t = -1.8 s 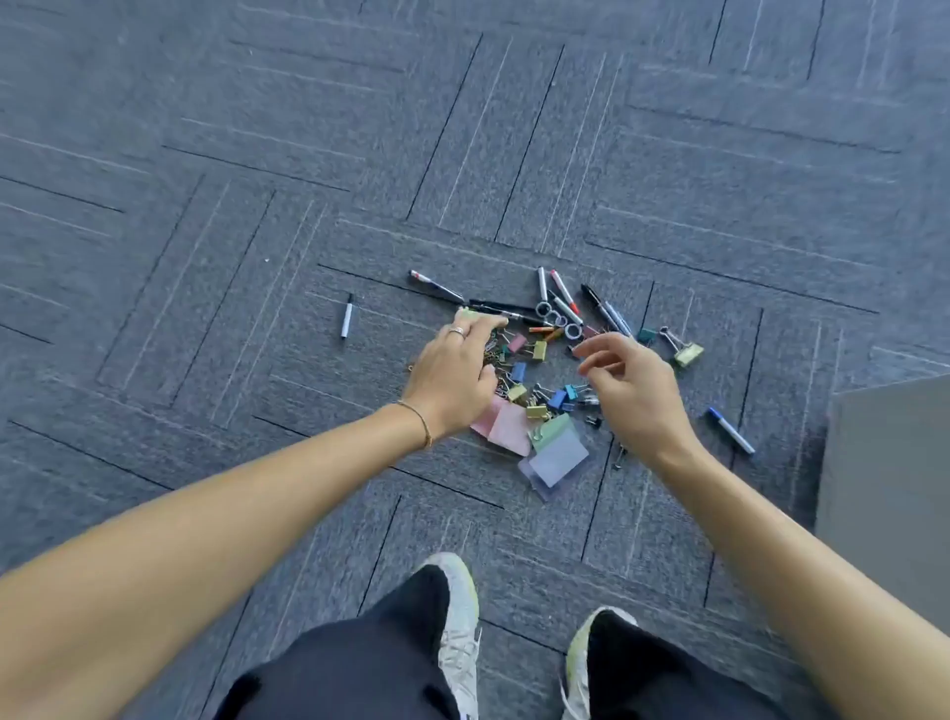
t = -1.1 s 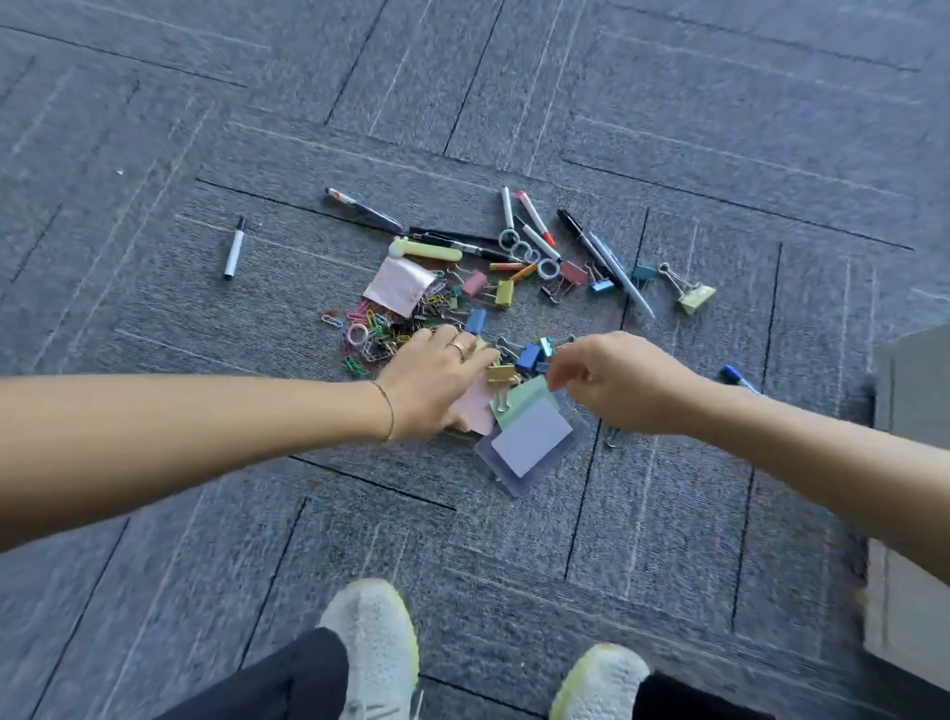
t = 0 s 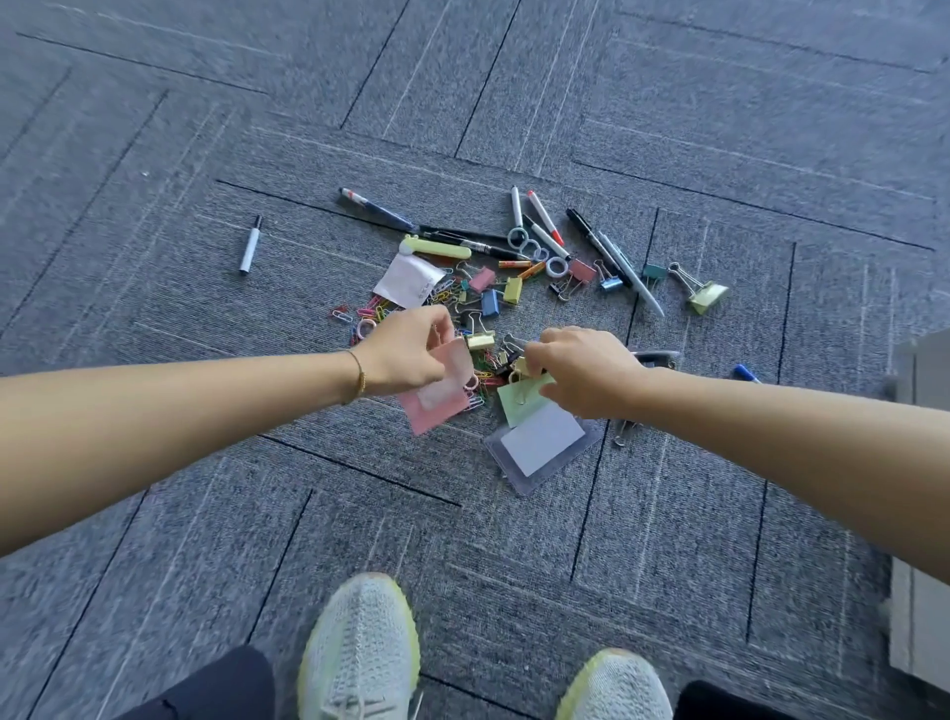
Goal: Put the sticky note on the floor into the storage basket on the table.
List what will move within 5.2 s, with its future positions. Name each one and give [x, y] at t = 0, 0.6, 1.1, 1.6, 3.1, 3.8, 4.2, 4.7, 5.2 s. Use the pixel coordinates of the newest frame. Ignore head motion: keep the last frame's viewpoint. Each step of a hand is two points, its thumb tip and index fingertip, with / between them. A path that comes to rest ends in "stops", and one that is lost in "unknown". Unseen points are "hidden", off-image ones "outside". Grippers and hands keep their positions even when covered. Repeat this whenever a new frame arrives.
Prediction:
pink sticky notes: [438, 389] [426, 360] [426, 383] [404, 355] [413, 374] [563, 477] [561, 470] [484, 379] [493, 118]
green sticky note: [524, 398] [547, 397] [560, 374] [474, 310] [488, 285] [651, 421] [646, 404] [575, 345] [599, 151]
pale pink sticky note: [408, 281] [408, 281] [408, 281] [408, 281] [498, 311] [659, 454] [662, 437] hidden hidden
clear plastic card holder: [543, 444] [543, 444] [543, 444] [543, 444] [543, 444] [588, 476] [558, 489] [480, 377] [505, 57]
left hand: [433, 368]/[446, 348] [430, 339]/[435, 327] [430, 371]/[434, 354] [407, 338]/[401, 328] [424, 357]/[422, 345] [532, 471]/[571, 436] [550, 487]/[548, 449] [501, 384]/[482, 360] [470, 121]/[486, 105]
right hand: [536, 377]/[530, 362] [555, 387]/[541, 333] [557, 361]/[562, 366] [471, 302]/[473, 300] [493, 286]/[477, 271] [661, 411]/[657, 409] [656, 395]/[645, 387] [590, 329]/[571, 322] [633, 120]/[615, 101]

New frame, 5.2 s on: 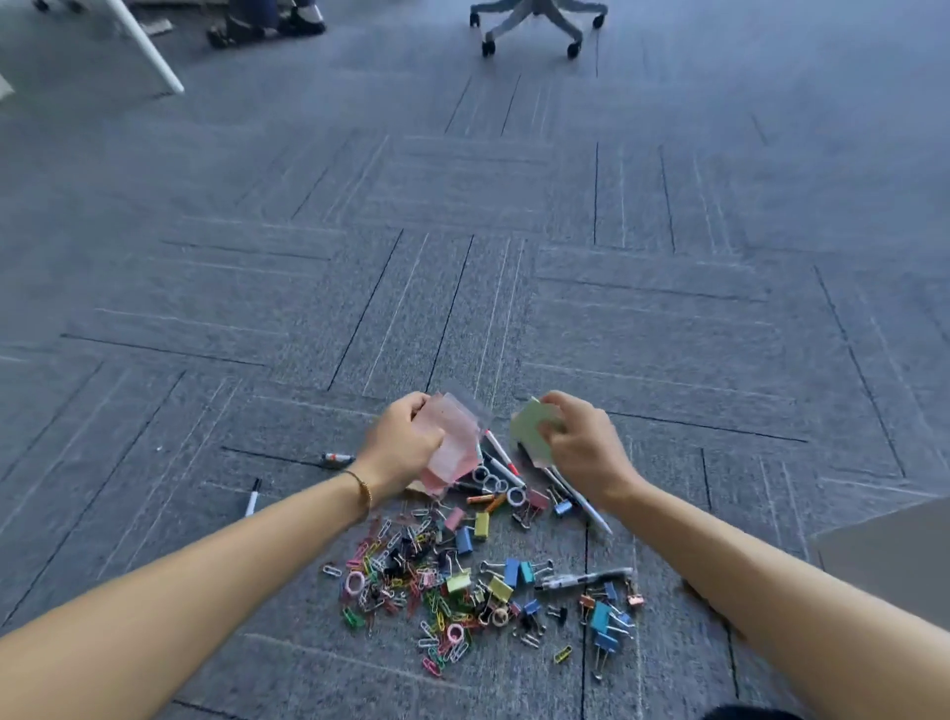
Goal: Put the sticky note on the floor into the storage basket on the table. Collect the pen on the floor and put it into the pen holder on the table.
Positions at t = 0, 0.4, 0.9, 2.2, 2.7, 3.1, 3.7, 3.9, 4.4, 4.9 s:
pink sticky notes: [448, 442] [560, 141] hidden hidden hidden hidden hidden hidden hidden hidden
green sticky note: [531, 429] [684, 79] hidden hidden hidden hidden hidden hidden hidden hidden
clear plastic card holder: [451, 426] [579, 47] hidden hidden hidden hidden hidden hidden hidden hidden
left hand: [432, 437]/[442, 427] [548, 105]/[558, 52] unknown
right hand: [548, 426]/[534, 409] [717, 108]/[682, 70] unknown

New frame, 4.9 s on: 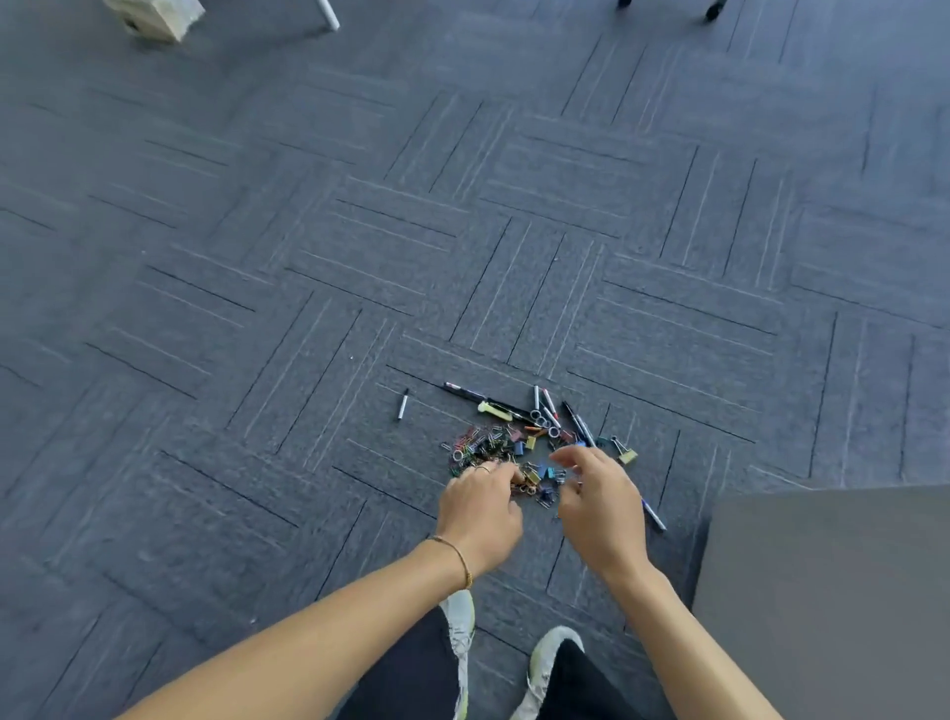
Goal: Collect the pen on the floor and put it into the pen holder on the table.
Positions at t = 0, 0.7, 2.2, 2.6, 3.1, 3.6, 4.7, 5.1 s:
short white marker with black cap: [402, 405] [402, 405] [435, 423] hidden hidden hidden hidden hidden
dark pen with red and white end: [463, 392] [463, 392] [458, 377] [538, 377] [536, 387] [505, 397] hidden hidden
black gel pen: hidden hidden [523, 407] [523, 407] [522, 399] [462, 397] [535, 376] [508, 395]
thin black pen: hidden hidden [503, 412] [501, 409] [498, 406] [495, 403] [558, 393] [539, 389]
white marker: [536, 398] [536, 398] [536, 398] [536, 398] [536, 398] hidden [530, 409] [512, 414]
left hand: [511, 493]/[521, 474] [428, 421]/[432, 419] [439, 421]/[438, 426] [501, 413]/[509, 408] [510, 410]/[509, 405] [466, 402]/[469, 404] [532, 392]/[524, 400] [521, 399]/[519, 407]
right hand: [573, 483]/[552, 458] [478, 415]/[467, 408] [466, 382]/[470, 384] [539, 387]/[536, 395] [537, 396]/[535, 401] [511, 403]/[516, 407] [559, 409]/[561, 412] [542, 400]/[554, 402]

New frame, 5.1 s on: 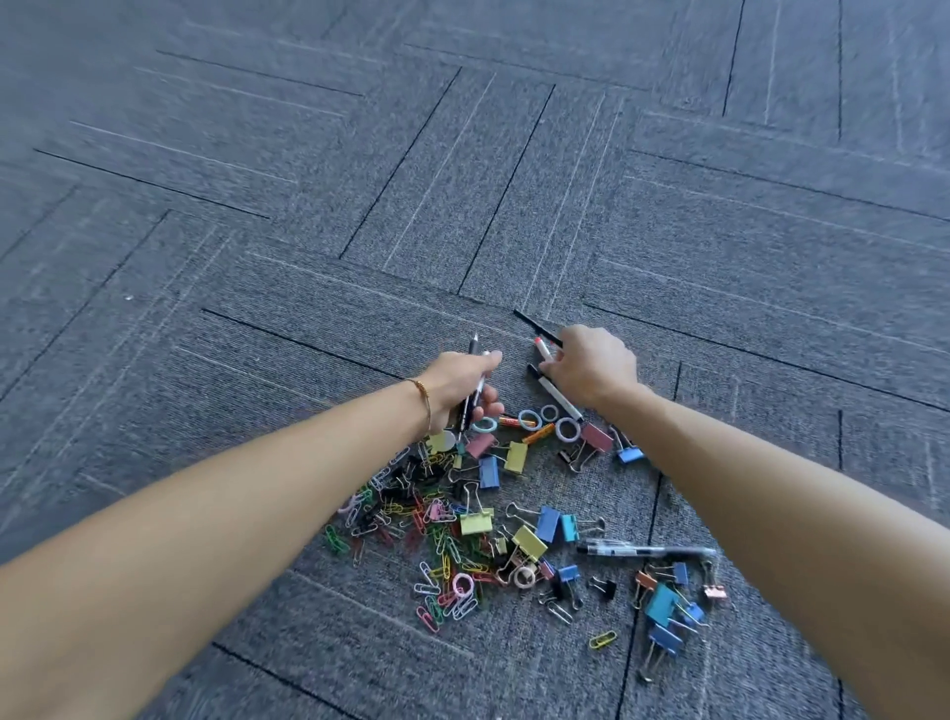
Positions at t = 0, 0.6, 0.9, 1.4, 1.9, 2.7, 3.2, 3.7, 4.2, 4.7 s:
black gel pen: [471, 371] [535, 347] [535, 341] [528, 368] [586, 345] [526, 373] [554, 397] [574, 412] [510, 362] [443, 125]
thin black pen: [537, 328] [651, 316] [648, 365] [619, 390] [712, 352] [605, 543] [753, 470] [789, 578] [639, 429] [581, 82]
red and white pen: [545, 352] [646, 330] [653, 381] [685, 378] [721, 375] [740, 441] [754, 488] [705, 491] [654, 494] [574, 148]
silver-blue pen: [661, 459] [661, 459] [661, 459] [678, 479] hidden hidden hidden hidden hidden hidden
black marker: [602, 394] [602, 394] [602, 394] [602, 394] [617, 419] [550, 392] [574, 423] [611, 438] [521, 386] [427, 99]
clear gel pen: [647, 551] [647, 551] [647, 551] [647, 551] [647, 551] [611, 546] hidden hidden hidden hidden
white marker with blue cap: [827, 615] [827, 615] [827, 615] [827, 615] [827, 615] [827, 615] [827, 615] [832, 623] [618, 440] [559, 146]
left hand: [496, 356]/[492, 376] [567, 370]/[532, 381] [558, 353]/[553, 380] [585, 367]/[574, 377] [634, 373]/[583, 379] [574, 370]/[576, 372] [635, 440]/[609, 445] [652, 465]/[628, 475] [526, 431]/[507, 445] [440, 154]/[393, 138]
right hand: [543, 359]/[570, 363] [628, 348]/[646, 368] [654, 401]/[664, 410] [634, 419]/[653, 423] [679, 402]/[695, 419] [645, 545]/[657, 545] [751, 501]/[761, 524] [816, 616]/[842, 615] [613, 481]/[611, 489] [536, 199]/[565, 205]

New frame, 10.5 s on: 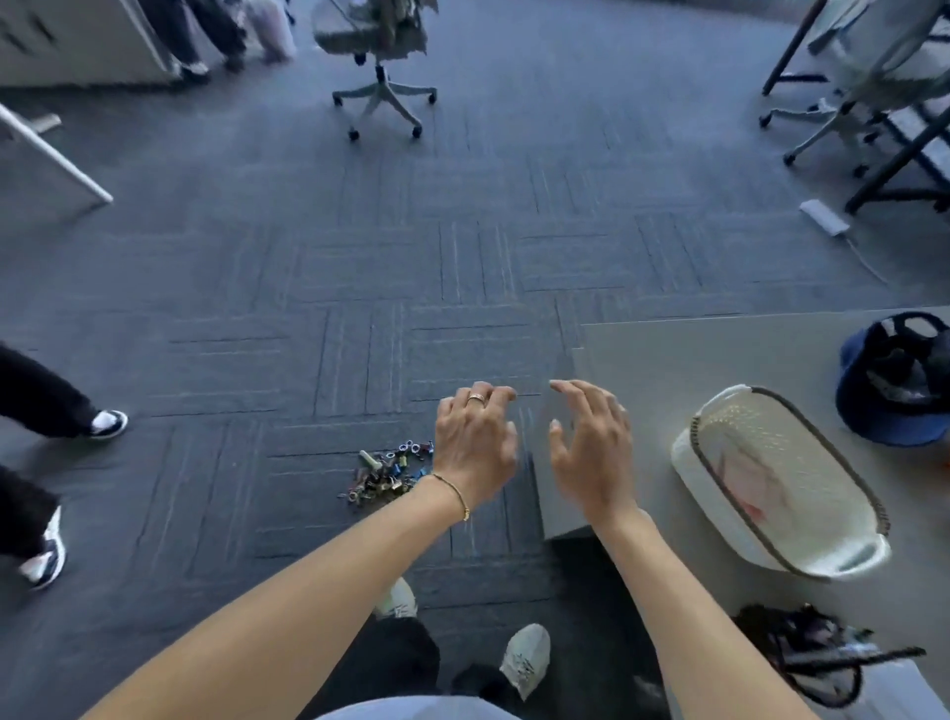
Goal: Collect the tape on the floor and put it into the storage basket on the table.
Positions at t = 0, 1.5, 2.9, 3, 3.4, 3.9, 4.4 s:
yellow utility knife: [370, 460] [370, 460] [390, 446] [395, 444] [393, 436] [385, 434] hidden
pale green tape roll: hidden [383, 457] [412, 432] [418, 432] stops
larger white tape roll: hidden hidden [410, 450] [410, 450] [411, 450] [412, 449] [430, 437]
left hand: [508, 427]/[509, 399] [360, 468]/[369, 457] [397, 444]/[389, 450] [404, 443]/[392, 445] [398, 439]/[397, 439] [388, 439]/[398, 441] [411, 441]/[403, 438]
right hand: [558, 428]/[557, 385] [392, 452]/[382, 447] [409, 427]/[406, 433] [411, 428]/[412, 434] [411, 447]/[417, 442] [411, 446]/[417, 446] [419, 430]/[420, 438]

